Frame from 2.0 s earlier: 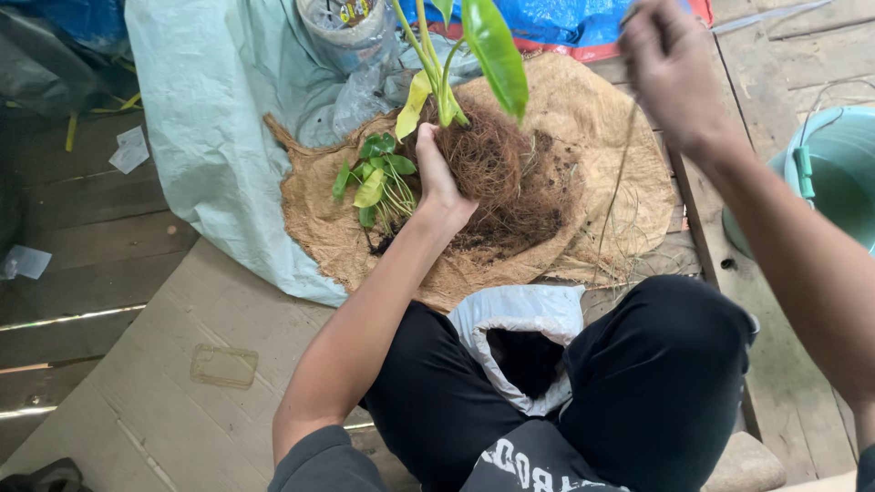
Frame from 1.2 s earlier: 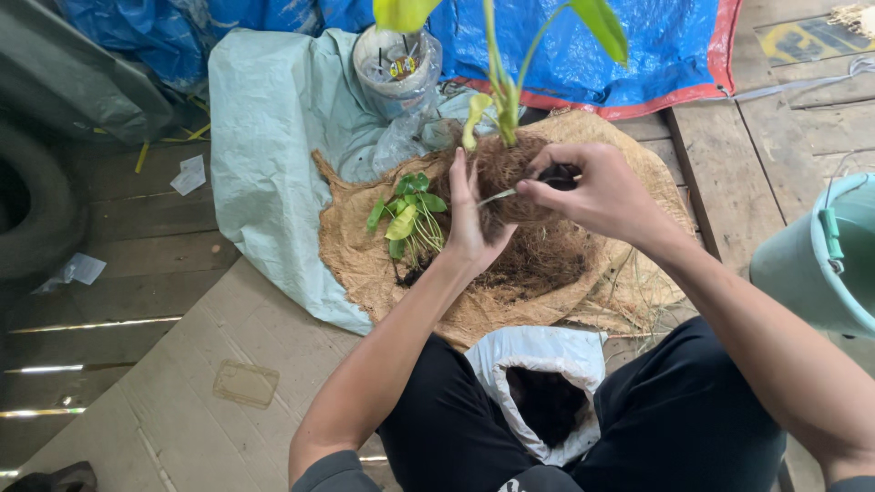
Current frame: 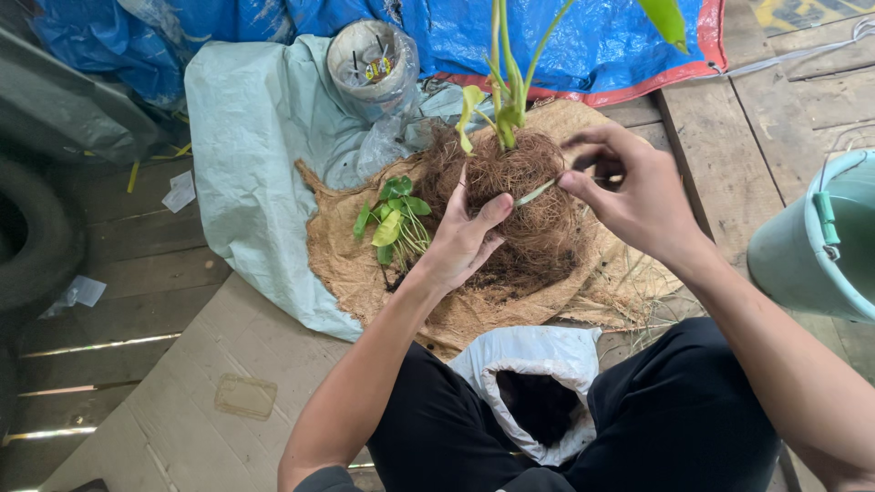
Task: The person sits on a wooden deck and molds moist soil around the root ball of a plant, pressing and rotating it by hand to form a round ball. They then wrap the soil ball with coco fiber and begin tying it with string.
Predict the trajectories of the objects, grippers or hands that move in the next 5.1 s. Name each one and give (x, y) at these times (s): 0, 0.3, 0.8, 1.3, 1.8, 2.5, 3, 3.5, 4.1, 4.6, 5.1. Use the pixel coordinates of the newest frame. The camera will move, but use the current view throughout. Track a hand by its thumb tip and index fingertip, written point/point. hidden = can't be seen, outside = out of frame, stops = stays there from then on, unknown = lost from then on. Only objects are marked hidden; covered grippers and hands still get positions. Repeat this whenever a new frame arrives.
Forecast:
leafy plant with coco fiber root ball: (514, 180) (519, 187) (523, 217) (527, 231) (525, 243) (528, 201) (508, 184) (435, 144) (443, 160) (476, 177) (448, 151)
pale green string: (535, 193) (544, 200) (553, 233) (556, 245) (558, 252) (537, 191) (513, 170) (510, 201) (567, 164) (583, 141) (512, 197)
left hand: (504, 201)/(492, 169) (520, 216)/(514, 182) (532, 263)/(496, 154) (536, 279)/(537, 195) (545, 287)/(559, 207) (537, 234)/(517, 157) (512, 203)/(499, 177) (433, 158)/(418, 125) (435, 175)/(429, 156) (474, 196)/(470, 180) (436, 169)/(434, 158)
right hand: (563, 181)/(570, 156) (568, 183)/(563, 173) (577, 216)/(574, 194) (577, 221)/(556, 185) (580, 226)/(570, 206) (553, 217)/(537, 181) (550, 219)/(560, 232) (548, 246)/(557, 264) (687, 99)/(672, 106) unknown

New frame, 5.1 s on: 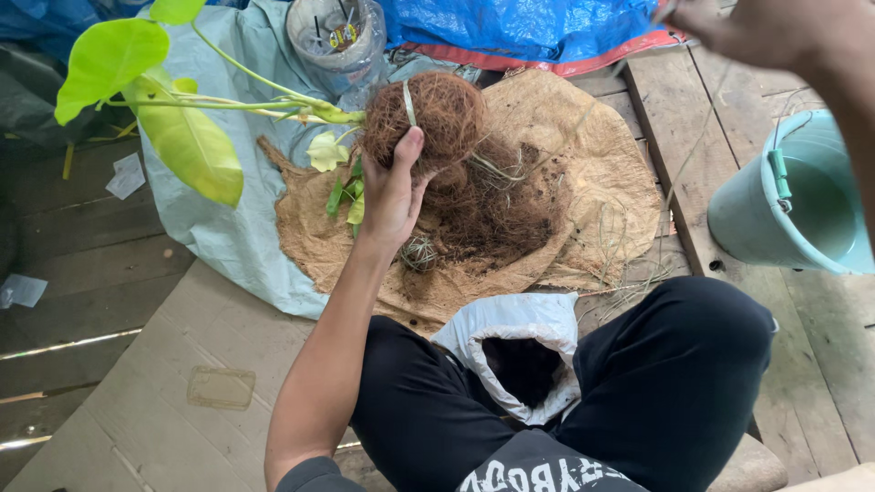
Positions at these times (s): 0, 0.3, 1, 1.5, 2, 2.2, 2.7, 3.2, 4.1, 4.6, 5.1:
leafy plant with coco fiber root ball: (424, 120) (430, 125) (507, 136) (403, 108) (438, 126) (438, 125) (461, 130) (397, 116) (461, 131) (494, 154) (320, 113)
pale green string: (489, 167) (494, 216) (520, 227) (465, 189) (487, 205) (488, 206) (507, 205) (453, 164) (499, 219) (514, 233) (448, 145)
left hand: (413, 139)/(409, 128) (420, 134)/(417, 117) (486, 131)/(507, 125) (372, 116)/(402, 111) (418, 135)/(421, 111) (424, 133)/(426, 118) (445, 131)/(449, 116) (371, 119)/(379, 107) (440, 132)/(450, 124) (471, 139)/(495, 136) (296, 135)/(300, 121)
right hand: (661, 39)/(668, 30) (585, 134)/(594, 131) (515, 160)/(514, 119) (623, 154)/(614, 157) (609, 57)/(614, 58) (562, 117)/(567, 118) (514, 179)/(518, 180) (590, 175)/(595, 182) (541, 163)/(533, 146) (522, 173)/(532, 161) (610, 166)/(620, 185)

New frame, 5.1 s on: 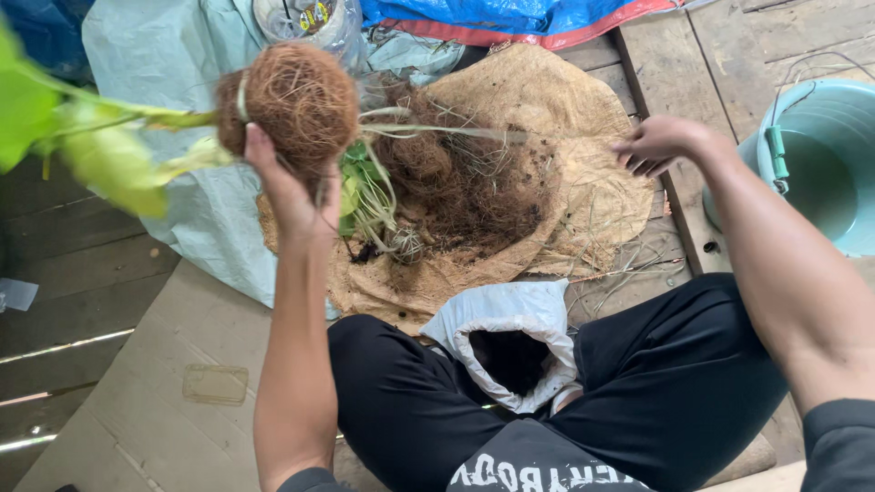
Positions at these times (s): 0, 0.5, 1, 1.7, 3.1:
leafy plant with coco fiber root ball: (290, 104) (355, 125) (400, 129) (451, 142) (322, 139)
pale green string: (431, 130) (420, 191) (466, 173) (473, 220) (448, 167)
left hand: (263, 130)/(272, 113) (333, 138)/(323, 105) (380, 139)/(388, 106) (430, 141)/(445, 132) (292, 154)/(318, 116)
right hand: (604, 143)/(615, 163) (623, 40)/(637, 45) (569, 149)/(552, 147) (521, 192)/(547, 185) unknown

